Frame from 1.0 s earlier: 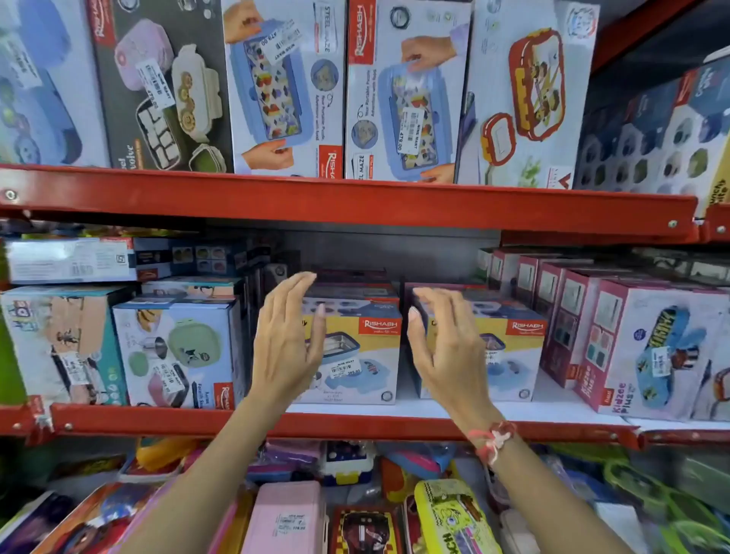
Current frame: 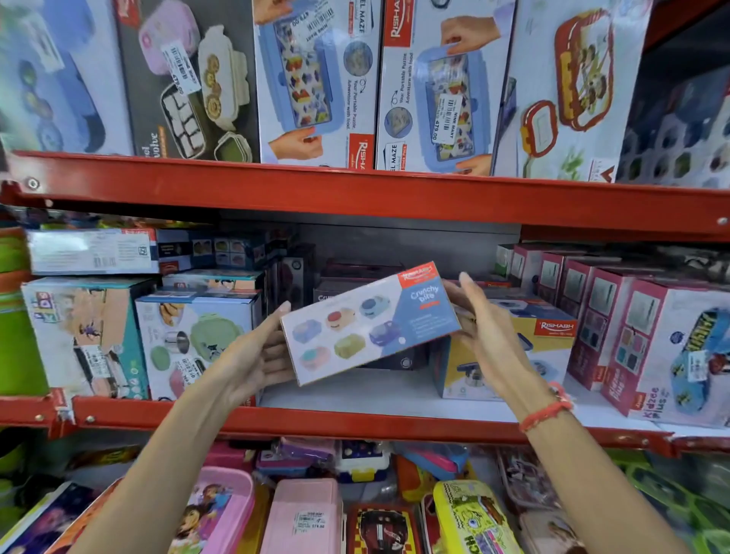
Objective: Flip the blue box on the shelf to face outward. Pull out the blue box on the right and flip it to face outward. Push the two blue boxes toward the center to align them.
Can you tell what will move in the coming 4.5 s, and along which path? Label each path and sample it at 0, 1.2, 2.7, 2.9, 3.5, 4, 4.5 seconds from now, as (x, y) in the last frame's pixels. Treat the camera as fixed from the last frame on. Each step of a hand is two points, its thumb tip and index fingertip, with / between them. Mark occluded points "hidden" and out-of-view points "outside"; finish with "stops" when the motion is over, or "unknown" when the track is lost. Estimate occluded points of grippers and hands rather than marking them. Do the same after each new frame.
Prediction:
blue Crunchy Bite lunchbox carton: (371, 323) (368, 346) (368, 346) (368, 346) (363, 350) (365, 361) (381, 361)
left hand: (294, 311)/(308, 336) (372, 349)/(373, 327) (452, 368)/(438, 341) (443, 361)/(439, 338) (302, 343)/(297, 320) (285, 361)/(292, 333) (469, 368)/(474, 349)
right hand: (457, 279)/(433, 287) (491, 339)/(485, 319) (548, 370)/(566, 334) (553, 358)/(574, 336) (419, 349)/(426, 328) (426, 370)/(437, 337) (582, 351)/(562, 344)

